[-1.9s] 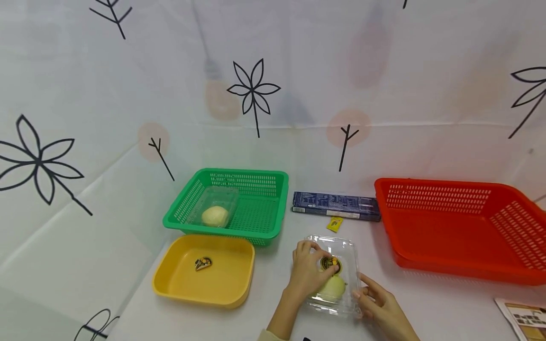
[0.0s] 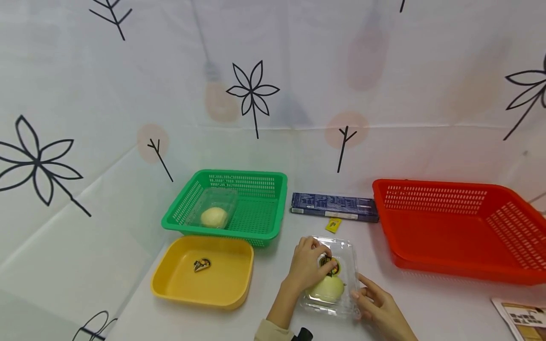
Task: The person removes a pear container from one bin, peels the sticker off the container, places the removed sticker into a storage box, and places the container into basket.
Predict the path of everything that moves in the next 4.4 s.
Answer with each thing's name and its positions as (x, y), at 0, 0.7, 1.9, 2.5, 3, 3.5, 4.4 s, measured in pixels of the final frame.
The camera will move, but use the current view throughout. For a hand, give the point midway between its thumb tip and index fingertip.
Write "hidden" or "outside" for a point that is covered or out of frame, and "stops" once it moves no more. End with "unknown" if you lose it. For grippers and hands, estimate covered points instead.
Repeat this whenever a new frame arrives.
right hand: (363, 285) (362, 285) (363, 285) (363, 285) (362, 277) (356, 261) (356, 260)

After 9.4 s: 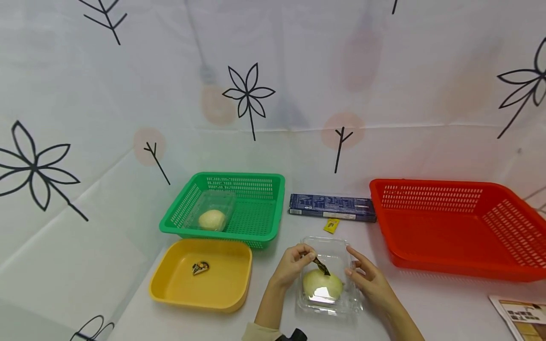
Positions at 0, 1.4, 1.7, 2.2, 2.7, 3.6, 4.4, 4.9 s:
round black and gold sticker: (321, 265) (318, 265) (318, 264) (309, 261) (310, 264) (230, 267) (217, 278) (216, 279)
left hand: (323, 259) (321, 257) (321, 257) (312, 254) (310, 255) (230, 264) (219, 272) (217, 274)

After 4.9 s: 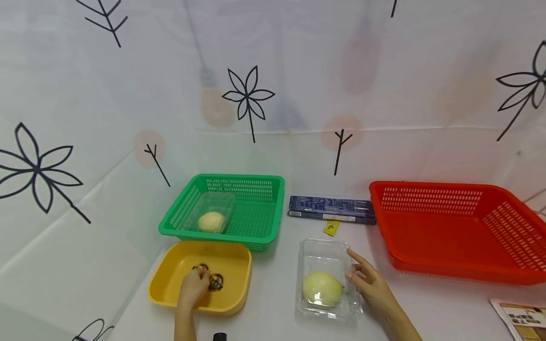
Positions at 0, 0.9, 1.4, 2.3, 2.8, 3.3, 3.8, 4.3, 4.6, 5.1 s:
clear plastic container with pear: (327, 278) (327, 278) (327, 278) (327, 278) (327, 279) (327, 279) (313, 248) (291, 219) (277, 207) (263, 197)
left hand: (216, 276) (216, 264) (244, 260) (306, 273) (312, 282) (311, 282) (296, 257) (271, 232) (257, 222) (246, 214)
right hand: (355, 263) (355, 263) (355, 263) (355, 263) (358, 266) (359, 274) (348, 252) (322, 231) (307, 222) (292, 210)

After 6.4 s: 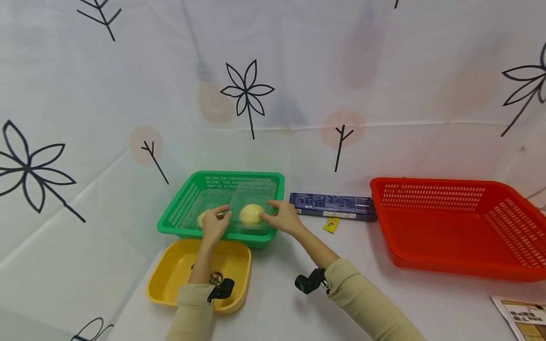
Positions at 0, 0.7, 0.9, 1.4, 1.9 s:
right hand: (271, 210) (267, 222) (267, 220) (266, 221) (263, 225)

